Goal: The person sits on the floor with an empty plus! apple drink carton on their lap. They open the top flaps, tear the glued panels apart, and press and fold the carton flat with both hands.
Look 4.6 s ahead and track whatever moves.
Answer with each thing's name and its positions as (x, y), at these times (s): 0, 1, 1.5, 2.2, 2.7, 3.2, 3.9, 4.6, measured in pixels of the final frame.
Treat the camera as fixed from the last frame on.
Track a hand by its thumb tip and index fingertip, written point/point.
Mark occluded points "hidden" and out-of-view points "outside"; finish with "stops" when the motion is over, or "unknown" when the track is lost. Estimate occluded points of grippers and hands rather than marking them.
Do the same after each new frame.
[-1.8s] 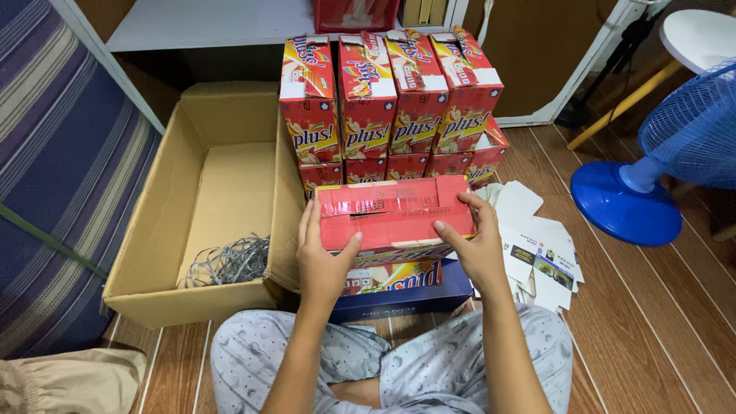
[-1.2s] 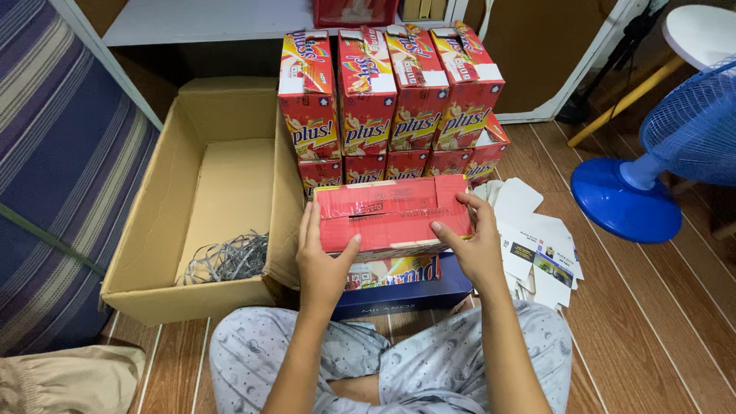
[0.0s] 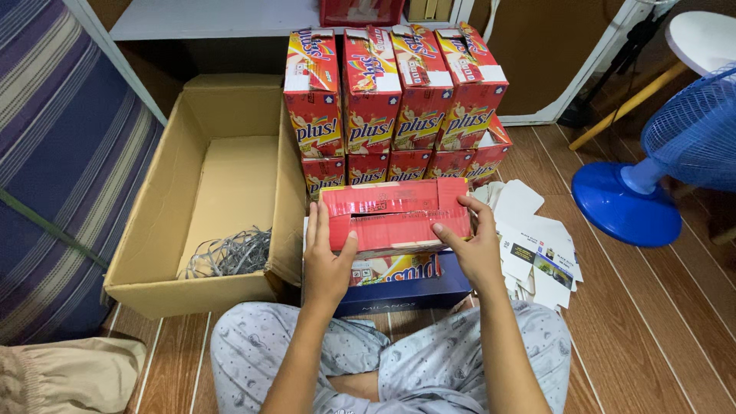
left hand: (353, 235)/(320, 201) (356, 236)/(318, 197) (359, 235)/(319, 196) (359, 234)/(320, 201) (355, 234)/(322, 206) (350, 232)/(323, 207) (337, 228)/(325, 208) (319, 226)/(323, 209)
right hand: (436, 228)/(460, 199) (410, 223)/(416, 205) (373, 219)/(374, 202) (370, 211)/(373, 196) (372, 207)/(375, 197) (372, 207)/(375, 198) (377, 205)/(380, 196) (378, 203)/(381, 196)

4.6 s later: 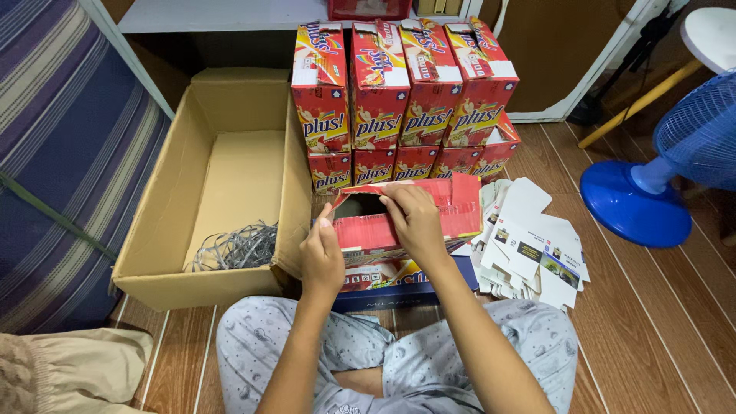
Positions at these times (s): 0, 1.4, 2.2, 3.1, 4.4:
left hand: (324, 222)/(328, 205) (295, 225)/(316, 218) (318, 223)/(305, 200) (371, 234)/(368, 214) (347, 228)/(322, 201)
right hand: (384, 199)/(387, 192) (377, 212)/(381, 201) (376, 215)/(380, 201) (392, 218)/(395, 204) (449, 217)/(471, 189)

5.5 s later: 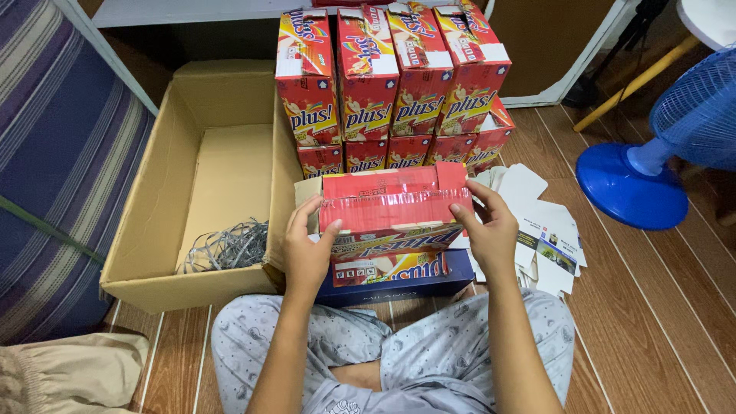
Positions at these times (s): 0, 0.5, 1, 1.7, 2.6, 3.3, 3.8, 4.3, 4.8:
left hand: (337, 222)/(320, 198) (337, 223)/(320, 201) (338, 223)/(324, 205) (313, 216)/(327, 214) (321, 225)/(328, 225) (326, 232)/(319, 201) (329, 245)/(319, 202) (332, 266)/(322, 203) (332, 257)/(321, 198)
right hand: (454, 207)/(467, 183) (458, 208)/(470, 186) (459, 209)/(473, 189) (462, 217)/(479, 200) (485, 206)/(477, 216) (480, 222)/(473, 206) (476, 237)/(473, 198) (467, 256)/(470, 198) (459, 247)/(465, 199)

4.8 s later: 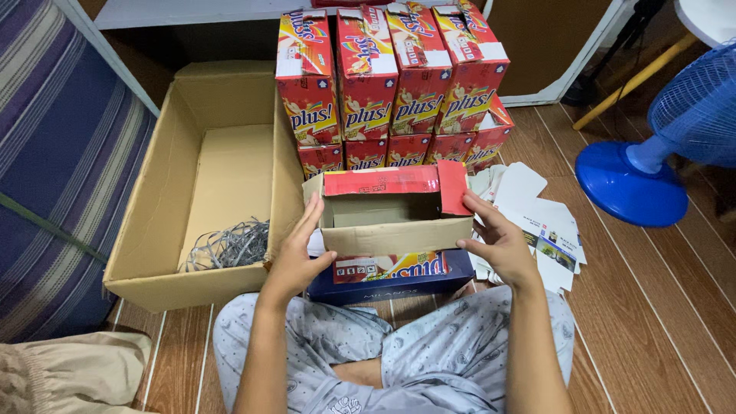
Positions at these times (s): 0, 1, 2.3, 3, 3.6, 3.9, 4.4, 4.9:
left hand: (333, 256)/(321, 197) (335, 223)/(317, 198) stops
right hand: (459, 245)/(464, 197) (448, 224)/(468, 184) (466, 200)/(469, 182) (492, 197)/(477, 189) (498, 202)/(486, 197) (497, 205)/(488, 197) (491, 212)/(484, 203) (481, 215)/(475, 201)

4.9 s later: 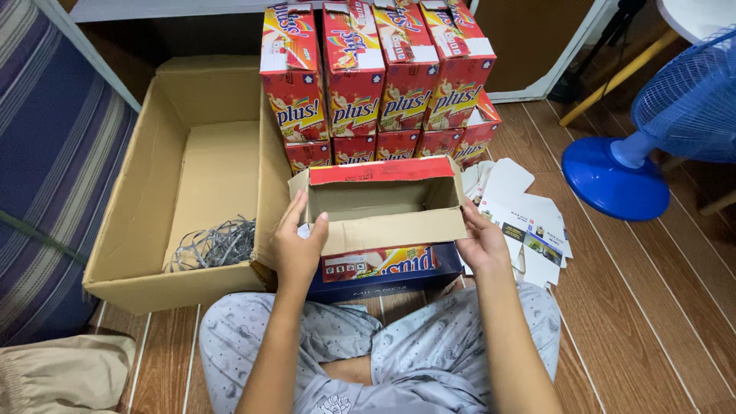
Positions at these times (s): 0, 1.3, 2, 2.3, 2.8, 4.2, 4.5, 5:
left hand: (323, 217)/(303, 192) (320, 194)/(309, 169) (322, 172)/(316, 165) (319, 167)/(313, 166) stops
right hand: (470, 210)/(464, 197) (453, 185)/(452, 158) (452, 168)/(449, 156) (445, 165)/(448, 158) (441, 158)/(451, 153) (441, 152)/(448, 165) stops

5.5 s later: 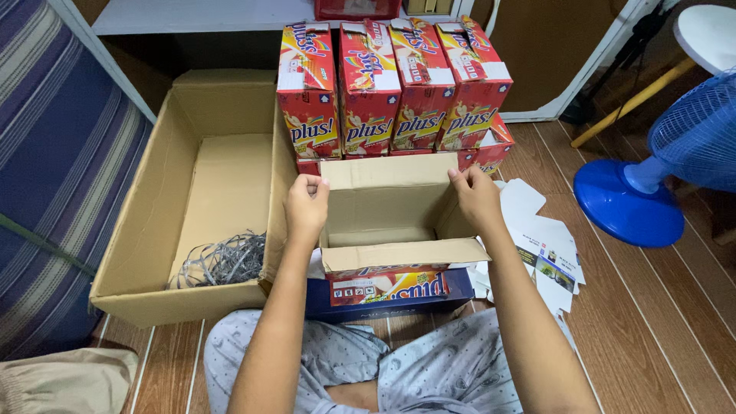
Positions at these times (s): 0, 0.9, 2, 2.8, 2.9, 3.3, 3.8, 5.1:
left hand: (326, 180)/(321, 184) (327, 185)/(321, 188) (326, 187)/(320, 191) (317, 185)/(313, 180) (310, 189)/(306, 182) (266, 207)/(273, 198) (335, 249)/(322, 226) (319, 241)/(311, 217)
right hand: (452, 171)/(463, 187) (449, 174)/(463, 190) (448, 177)/(461, 194) (463, 188)/(467, 184) (470, 193)/(474, 186) (482, 209)/(484, 198) (470, 213)/(459, 210) (469, 235)/(472, 210)

